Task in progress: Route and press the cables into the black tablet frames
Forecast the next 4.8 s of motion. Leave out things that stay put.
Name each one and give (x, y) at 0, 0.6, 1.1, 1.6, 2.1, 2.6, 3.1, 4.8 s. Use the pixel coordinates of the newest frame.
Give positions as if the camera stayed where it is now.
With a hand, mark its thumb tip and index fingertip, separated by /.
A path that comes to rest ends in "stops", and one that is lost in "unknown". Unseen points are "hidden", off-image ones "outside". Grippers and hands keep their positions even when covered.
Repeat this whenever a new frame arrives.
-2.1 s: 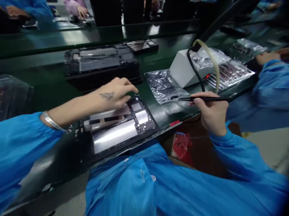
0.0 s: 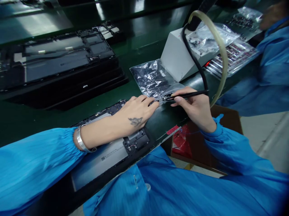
black tweezers: (186, 95) outside outside (91, 114) (95, 104) (94, 106) (93, 105) hidden
black tablet frame: (108, 147) (108, 147) (108, 147) (111, 137) (116, 146) (114, 148) (112, 149) (103, 159)
left hand: (147, 112)/(156, 106) (226, 117)/(240, 112) (259, 139)/(288, 123) (70, 133)/(78, 124) (72, 136)/(88, 126) stops
right hand: (174, 97)/(172, 97) outside outside (47, 127)/(69, 119) (87, 112)/(92, 113) (85, 117)/(91, 117) (85, 116)/(92, 116) unknown

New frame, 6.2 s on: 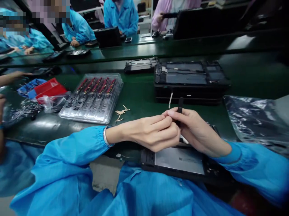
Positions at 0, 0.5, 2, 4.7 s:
black tweezers: (180, 107) (177, 116) (187, 104) hidden
thin black flex cable: (171, 105) (166, 112) (166, 110) hidden
left hand: (174, 137)/(174, 130) (163, 112)/(159, 114) (170, 117)/(161, 122) (135, 170)/(140, 170)
right hand: (166, 112)/(165, 117) (167, 117)/(168, 124) (170, 108)/(169, 106) unknown

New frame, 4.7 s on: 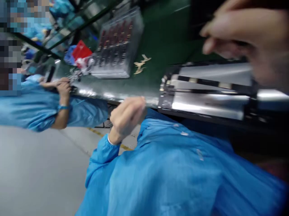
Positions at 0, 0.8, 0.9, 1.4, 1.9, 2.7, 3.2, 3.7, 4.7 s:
black tweezers: hidden hidden hidden hidden (247, 4) (277, 51) (278, 49) (279, 49) (272, 54)
thin black flex cable: hidden (248, 1) (241, 1) outside (195, 17) (220, 60) (223, 62) stops
left hand: (147, 106)/(152, 105) outside outside (194, 19)/(178, 45) (204, 4)/(202, 37) (187, 67)/(196, 64) (192, 72)/(198, 74) (193, 72)/(199, 73) (193, 72)/(209, 67)

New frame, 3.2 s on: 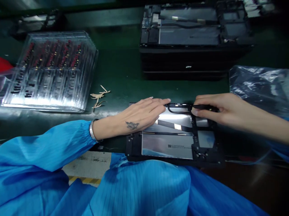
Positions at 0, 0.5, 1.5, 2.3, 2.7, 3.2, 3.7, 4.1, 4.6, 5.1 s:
black tweezers: (205, 107) (205, 107) (203, 109) (197, 109) (252, 206) (199, 190) outside outside (283, 141) (230, 149)
black tablet frame: (173, 133) (173, 133) (173, 133) (170, 136) (168, 133) (177, 143) hidden hidden (216, 130) hidden
thin black flex cable: (178, 112) (178, 111) (179, 111) (181, 109) (184, 108) (189, 105) hidden hidden hidden hidden
left hand: (157, 116)/(162, 115) (158, 115)/(162, 114) (157, 114)/(168, 109) (165, 113)/(176, 110) (175, 106)/(182, 104) (184, 104)/(177, 101) (203, 80)/(194, 83) unknown
right hand: (188, 110)/(195, 115) (191, 110)/(196, 115) (190, 110)/(198, 115) (189, 109)/(194, 113) outside/(193, 164) (175, 169)/(174, 161) (249, 141)/(256, 123) outside (242, 122)/(240, 105) unknown

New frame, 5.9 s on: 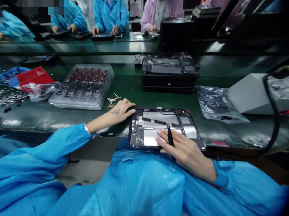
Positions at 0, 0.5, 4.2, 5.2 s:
black tweezers: (170, 137) (173, 135) (260, 126) (247, 120)
left hand: (134, 110)/(136, 106) (144, 115)/(137, 98) (192, 109)/(194, 110) (212, 121)/(215, 120)
right hand: (166, 147)/(157, 139) (164, 143)/(157, 137) (245, 123)/(241, 119) (236, 116)/(232, 115)

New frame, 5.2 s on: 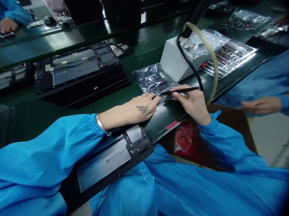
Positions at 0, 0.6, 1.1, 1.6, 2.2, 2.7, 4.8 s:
black tweezers: (181, 91) outside outside (220, 118) (96, 107) (95, 108) hidden
black tablet frame: (108, 159) (108, 159) (108, 159) (109, 145) (117, 149) (119, 148) (117, 135)
left hand: (156, 109)/(160, 104) (270, 109)/(269, 108) (288, 114)/(277, 100) (88, 128)/(94, 124) (91, 131)/(99, 126) (90, 131)/(99, 126) outside
right hand: (172, 92)/(170, 91) outside outside unknown

